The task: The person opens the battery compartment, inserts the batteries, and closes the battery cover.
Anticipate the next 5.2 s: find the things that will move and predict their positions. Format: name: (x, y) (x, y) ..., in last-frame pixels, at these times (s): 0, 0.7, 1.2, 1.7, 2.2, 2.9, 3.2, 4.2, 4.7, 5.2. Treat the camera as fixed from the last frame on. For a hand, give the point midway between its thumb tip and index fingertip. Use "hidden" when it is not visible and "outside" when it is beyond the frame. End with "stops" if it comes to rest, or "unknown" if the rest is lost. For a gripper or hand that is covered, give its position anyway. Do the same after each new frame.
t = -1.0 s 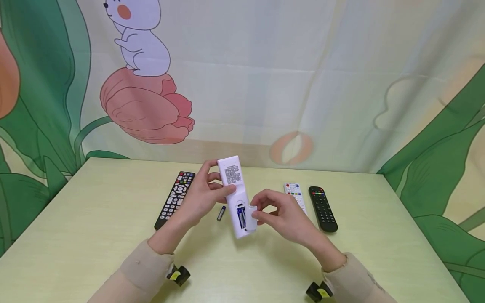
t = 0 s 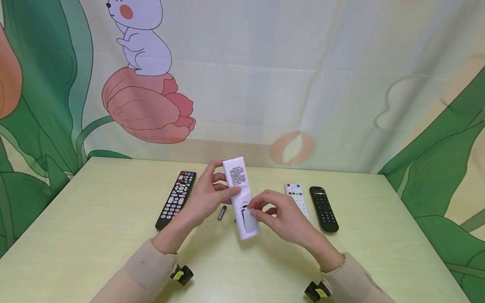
large white remote control: (240, 198) (243, 199) (244, 198) (245, 199) (247, 199) (246, 192) (247, 192) (248, 189) (247, 188) (241, 184)
white battery cover: (249, 221) (251, 221) (251, 219) (252, 221) (253, 220) (254, 212) (256, 211) hidden hidden hidden
right hand: (244, 205) (246, 201) (247, 195) (248, 195) (248, 195) (242, 198) (243, 196) (243, 192) (241, 192) (242, 195)

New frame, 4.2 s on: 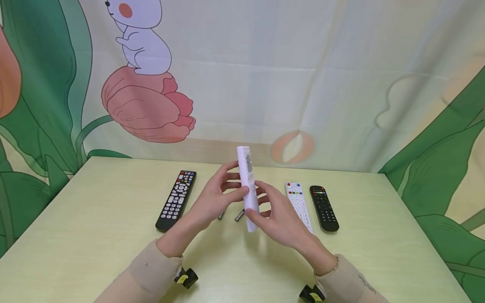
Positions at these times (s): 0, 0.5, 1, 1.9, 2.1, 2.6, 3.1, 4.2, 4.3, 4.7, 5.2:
large white remote control: (249, 189) (247, 188) (241, 183) (224, 188) (221, 192) (214, 204) (209, 206) (206, 208) stops
left hand: (240, 173) (240, 171) (235, 168) (224, 172) (222, 176) (218, 185) (212, 186) (212, 192) (212, 192) (205, 187) (189, 184)
right hand: (244, 191) (241, 191) (242, 195) (250, 202) (250, 203) (251, 207) (251, 209) (250, 216) stops

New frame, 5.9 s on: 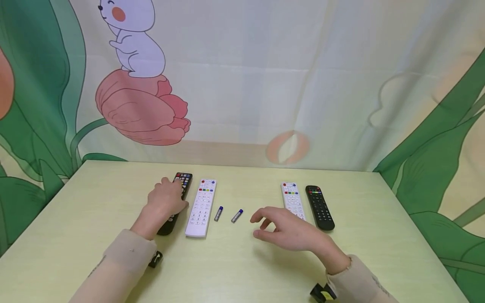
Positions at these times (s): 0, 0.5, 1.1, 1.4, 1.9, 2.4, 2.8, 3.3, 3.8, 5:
long black remote control: (176, 203) (176, 203) (178, 197) (180, 189) (181, 180) (181, 179) (182, 179) (185, 178) (189, 176) (222, 191)
black battery cover: hidden hidden hidden hidden hidden hidden hidden (182, 201) (188, 200) (226, 216)
left hand: (184, 190) (182, 187) (186, 181) (184, 175) (184, 169) (186, 165) (185, 164) (187, 163) (189, 159) (216, 169)

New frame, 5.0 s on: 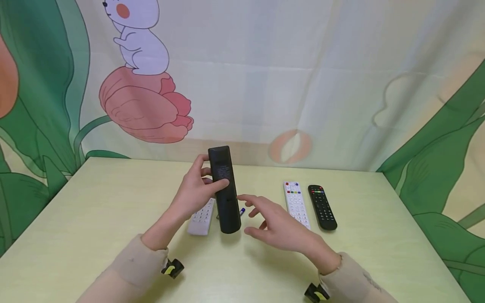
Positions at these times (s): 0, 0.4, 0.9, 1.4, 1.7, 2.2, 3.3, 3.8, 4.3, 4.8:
long black remote control: (225, 189) (230, 190) (234, 186) (234, 186) (235, 186) (237, 187) (237, 187) (234, 186) (227, 185) (223, 185)
black battery cover: (229, 215) (238, 214) (246, 210) (247, 209) (248, 209) (251, 209) (252, 209) (249, 209) (259, 204) (263, 211)
right hand: (236, 206) (233, 205) (234, 204) (236, 203) (235, 203) (237, 203) (240, 200) (239, 200) (247, 197) (251, 205)

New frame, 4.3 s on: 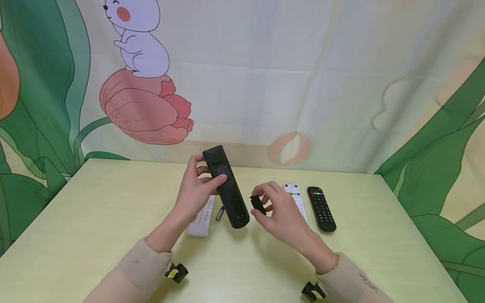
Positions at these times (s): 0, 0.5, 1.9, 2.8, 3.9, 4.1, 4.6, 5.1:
long black remote control: (227, 187) (223, 187) (215, 191) stops
black battery cover: (258, 205) (263, 213) (266, 232) stops
blue and silver battery: (236, 219) (236, 219) (236, 219) (239, 215) (239, 207) (240, 204) (243, 204) (245, 206)
left hand: (216, 165) (212, 165) (207, 168) stops
right hand: (247, 198) (250, 206) (248, 215) (235, 206) (235, 201) (235, 198) stops

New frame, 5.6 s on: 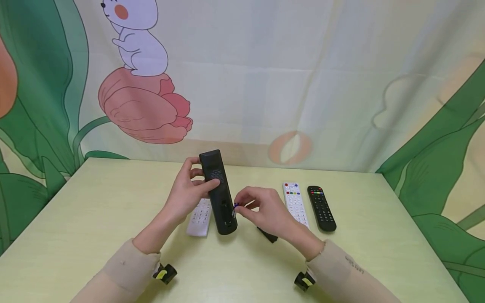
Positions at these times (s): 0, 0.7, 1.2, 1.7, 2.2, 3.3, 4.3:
long black remote control: (218, 192) (221, 191) (224, 191) (225, 191) (225, 191) (229, 195) (210, 195)
blue and silver battery: (235, 210) (230, 215) (231, 215) (232, 214) (232, 215) (232, 220) (210, 219)
left hand: (210, 169) (212, 168) (214, 168) (216, 168) (217, 168) (220, 171) (205, 169)

